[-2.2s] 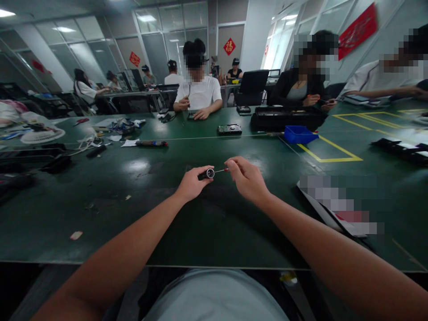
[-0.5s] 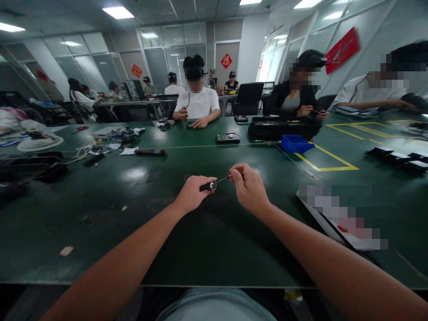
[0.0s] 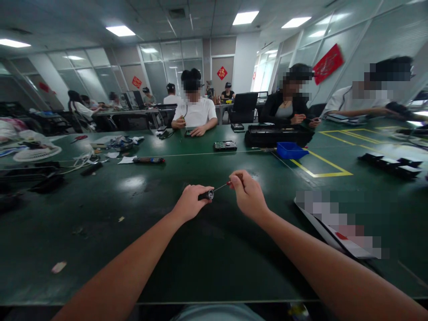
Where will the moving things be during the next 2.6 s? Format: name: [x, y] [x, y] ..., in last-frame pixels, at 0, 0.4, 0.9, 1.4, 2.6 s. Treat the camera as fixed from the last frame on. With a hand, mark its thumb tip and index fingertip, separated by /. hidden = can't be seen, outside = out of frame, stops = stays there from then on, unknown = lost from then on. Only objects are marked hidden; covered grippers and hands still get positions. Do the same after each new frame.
left hand: [211, 200]/[215, 189] [212, 201]/[216, 190] [209, 201]/[214, 190] [206, 195]/[209, 183] [207, 202]/[209, 200]

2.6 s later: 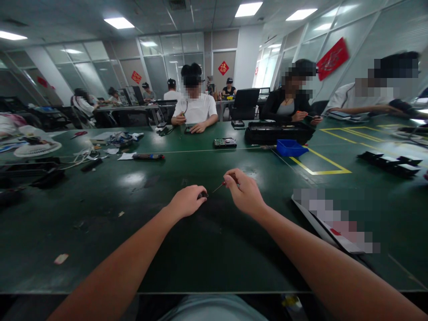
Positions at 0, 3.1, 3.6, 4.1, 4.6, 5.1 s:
black cylindrical connector with silver rim: hidden hidden hidden [32, 202] [150, 182] [207, 190]

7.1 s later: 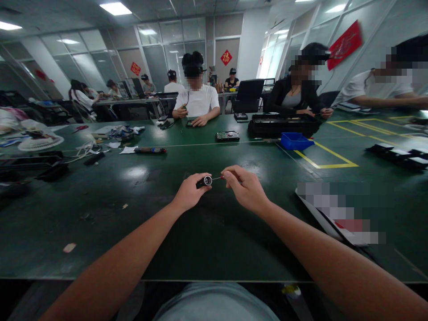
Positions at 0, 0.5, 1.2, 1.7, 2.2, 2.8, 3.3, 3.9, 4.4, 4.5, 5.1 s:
small red-handled screwdriver: [222, 177] [225, 174] [228, 171] [226, 174] [222, 176] [223, 177] [224, 177] [228, 173] [230, 171] [231, 171] [225, 175]
right hand: [226, 173]/[222, 177] [231, 167]/[226, 170] [236, 162]/[232, 166] [231, 167]/[229, 171] [223, 175]/[225, 176] [226, 171]/[223, 177] [228, 171]/[222, 173] [234, 164]/[231, 168] [237, 162]/[233, 167] [238, 162]/[233, 167] [231, 168]/[228, 171]

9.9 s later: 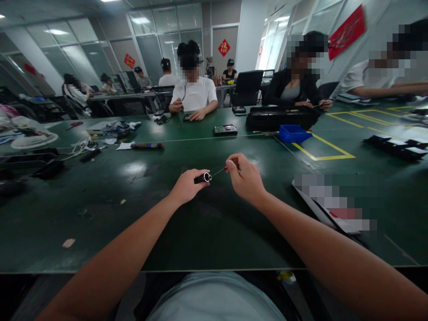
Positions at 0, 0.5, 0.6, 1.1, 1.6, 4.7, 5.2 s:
small red-handled screwdriver: [225, 169] [225, 169] [224, 169] [225, 168] [224, 169] [218, 176] [218, 176]
black cylindrical connector with silver rim: [203, 178] [200, 173] [196, 168] [202, 166] [200, 166] hidden hidden
left hand: [208, 183]/[210, 172] [206, 177]/[206, 166] [201, 170]/[201, 162] [209, 168]/[210, 169] [207, 168]/[207, 169] unknown
right hand: [228, 161]/[227, 164] [228, 161]/[226, 164] [227, 161]/[226, 164] [228, 161]/[225, 164] [226, 163]/[224, 166] [221, 167]/[219, 172] [220, 168]/[219, 172]

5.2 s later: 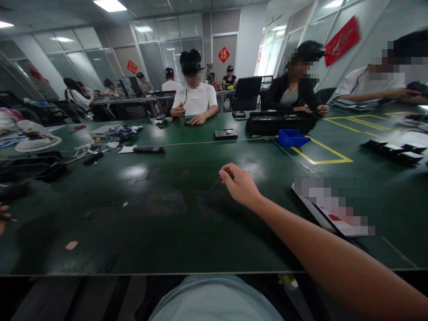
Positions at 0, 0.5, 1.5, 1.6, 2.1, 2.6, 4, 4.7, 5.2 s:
small red-handled screwdriver: [219, 179] [219, 181] [220, 179] [220, 181] [222, 169] [220, 175] stops
black cylindrical connector with silver rim: hidden [56, 185] [209, 183] [207, 186] [200, 177] stops
right hand: [221, 172]/[220, 176] [221, 173]/[220, 177] [220, 172]/[222, 177] [219, 173]/[222, 179] [228, 165]/[225, 164] [220, 169]/[229, 179] [226, 168]/[220, 170] stops

